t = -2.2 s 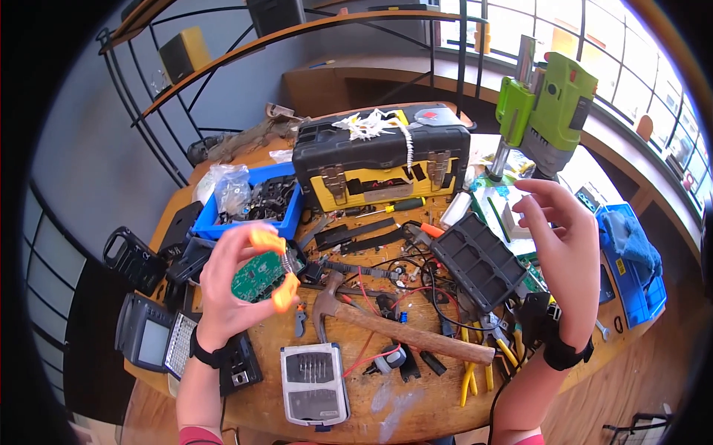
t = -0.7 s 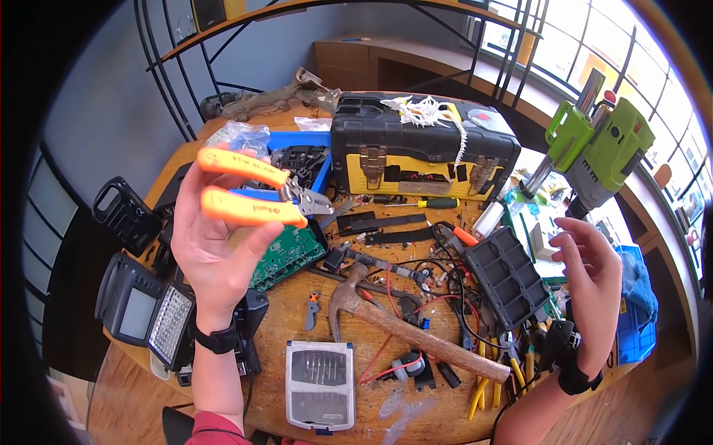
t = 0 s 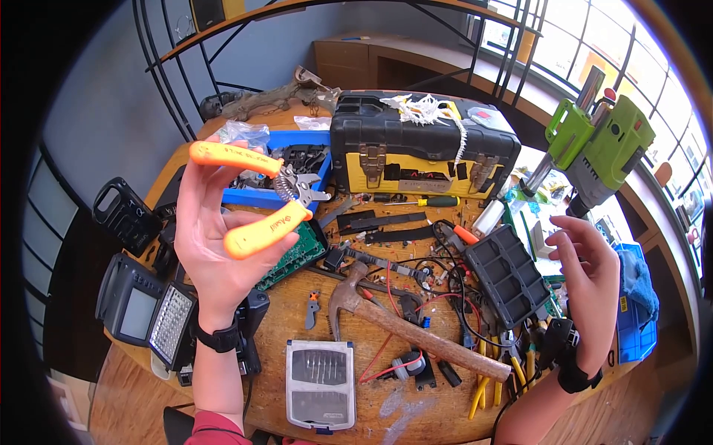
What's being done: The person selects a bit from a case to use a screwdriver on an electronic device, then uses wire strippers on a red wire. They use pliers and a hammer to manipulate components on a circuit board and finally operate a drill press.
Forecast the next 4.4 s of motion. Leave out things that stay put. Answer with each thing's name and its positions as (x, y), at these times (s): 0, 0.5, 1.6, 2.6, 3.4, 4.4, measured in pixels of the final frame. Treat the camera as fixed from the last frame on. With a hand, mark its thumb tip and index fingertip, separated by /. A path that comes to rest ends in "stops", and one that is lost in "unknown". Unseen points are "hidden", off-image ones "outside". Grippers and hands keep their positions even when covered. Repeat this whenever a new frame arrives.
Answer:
orange-handled wire strippers: (278, 194) (263, 198) (243, 215) (191, 224) (228, 219) (223, 227)
left hand: (292, 231)/(206, 137) (303, 253)/(182, 135) (280, 270)/(179, 134) (239, 279)/(126, 136) (252, 271)/(158, 139) (258, 281)/(155, 134)
right hand: (559, 237)/(554, 222) (558, 238)/(554, 223) (503, 385)/(527, 360) (482, 395)/(512, 358) (559, 390)/(566, 386) (543, 374)/(547, 369)

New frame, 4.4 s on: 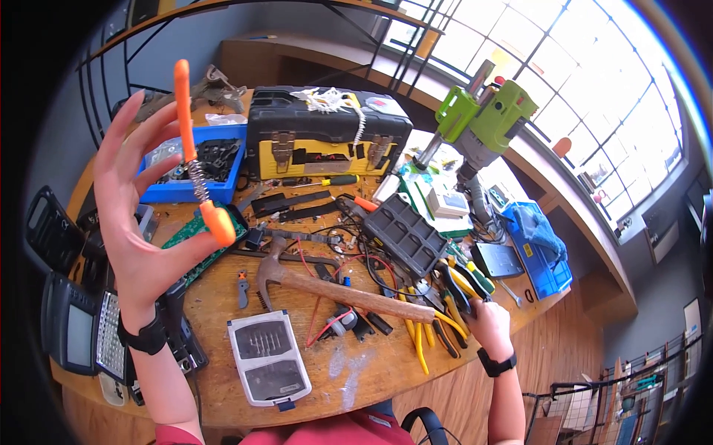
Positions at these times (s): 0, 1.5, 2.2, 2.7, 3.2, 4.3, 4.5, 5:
orange-handled wire strippers: (196, 176) (117, 176) (118, 177) (120, 176) (122, 175) (129, 173) (147, 174) (161, 147)
black-handled scissors: (242, 181) hidden hidden hidden hidden hidden (308, 203) (309, 211)
left hand: (221, 225)/(144, 95) (171, 227)/(85, 99) (187, 208)/(83, 95) unknown
right hand: (466, 313)/(469, 308) (309, 197)/(319, 170) (266, 201)/(276, 185) (259, 203)/(265, 199) (280, 196)/(290, 186) (289, 200)/(298, 192) (313, 201)/(327, 198) (329, 238)/(337, 253)

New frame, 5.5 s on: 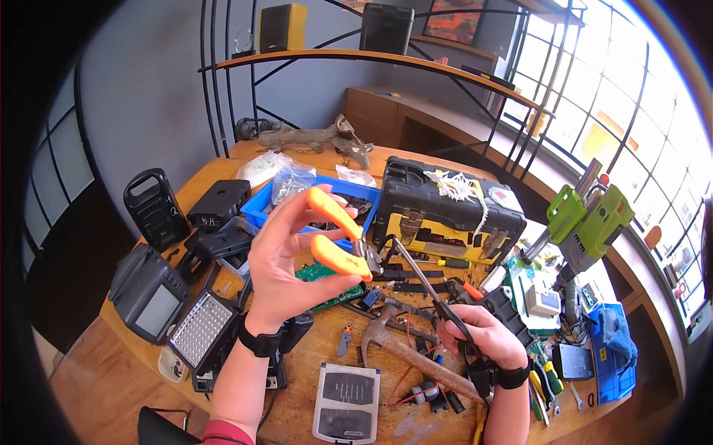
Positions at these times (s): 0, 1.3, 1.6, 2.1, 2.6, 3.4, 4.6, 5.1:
orange-handled wire strippers: (348, 241) (351, 236) (357, 243) (322, 224) (347, 252) hidden (347, 257) hidden
black-handled scissors: (432, 295) (394, 309) (387, 313) (480, 286) (567, 358) (581, 350) (574, 361) (573, 362)
left hand: (358, 275)/(318, 180) (363, 257)/(339, 189) (369, 270)/(343, 193) (341, 259)/(303, 166) (359, 286)/(347, 190) unknown
right hand: (446, 324)/(448, 340) (415, 337)/(412, 348) (407, 341)/(407, 355) (483, 307)/(484, 316) (566, 374)/(574, 376) (576, 364)/(576, 373) (567, 367)/(574, 378) (570, 369)/(574, 379)

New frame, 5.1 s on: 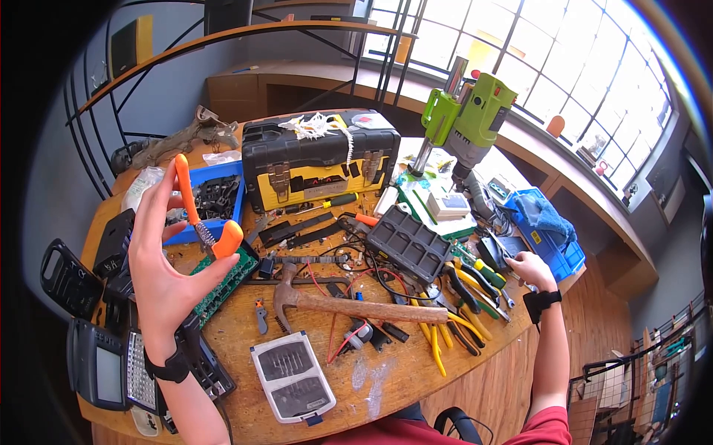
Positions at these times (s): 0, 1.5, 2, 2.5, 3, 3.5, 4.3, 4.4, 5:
orange-handled wire strippers: hidden (351, 302) (344, 288) stops
black compartment tray: (409, 244) (409, 244) (401, 239) (454, 200) (420, 236) (423, 266) stops
large green circuit board: (221, 280) (221, 280) (221, 280) (221, 280) (221, 280) (221, 280) (200, 269) (200, 271) (195, 280)
right hand: (506, 261)/(514, 269) (382, 303)/(379, 252) (403, 276)/(416, 214) (450, 234)/(475, 187) (428, 269)/(434, 214) (439, 279)/(433, 222) (469, 211)/(460, 177) (467, 212)/(459, 178) (440, 226)/(432, 192)

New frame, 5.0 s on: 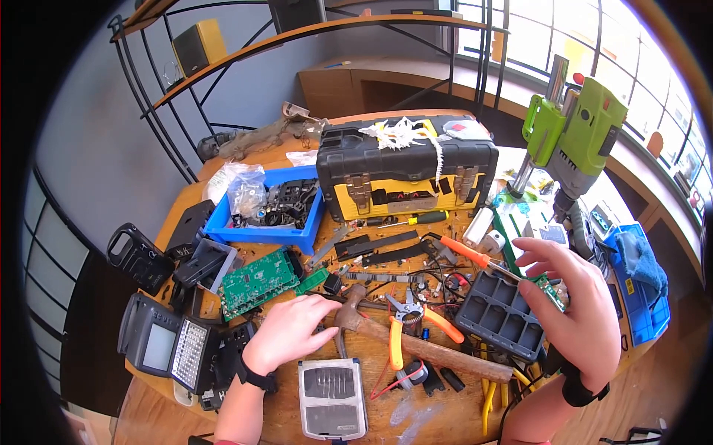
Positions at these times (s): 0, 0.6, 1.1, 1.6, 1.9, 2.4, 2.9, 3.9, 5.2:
left hand: (335, 331)/(337, 307) (342, 322)/(351, 299) (341, 321)/(349, 297) (338, 319)/(355, 294) stops
right hand: (524, 290)/(522, 245) (515, 285)/(511, 241) (528, 280)/(525, 238) (525, 283)/(521, 240) (525, 283)/(521, 240) (528, 277)/(525, 237) (526, 276)/(521, 238) (516, 272)/(509, 235) (508, 284)/(502, 243)

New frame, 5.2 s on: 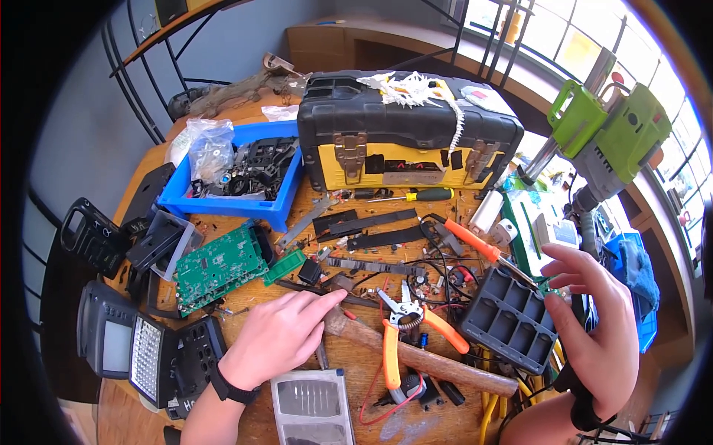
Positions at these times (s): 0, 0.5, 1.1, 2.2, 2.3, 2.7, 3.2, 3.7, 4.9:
right hand: (551, 306)/(552, 254) (549, 306)/(553, 253) (549, 305)/(553, 253) (555, 308)/(559, 253) (550, 309)/(558, 255) (538, 305)/(549, 267) (526, 310)/(537, 298) (444, 337)/(461, 309) (469, 339)/(483, 312)

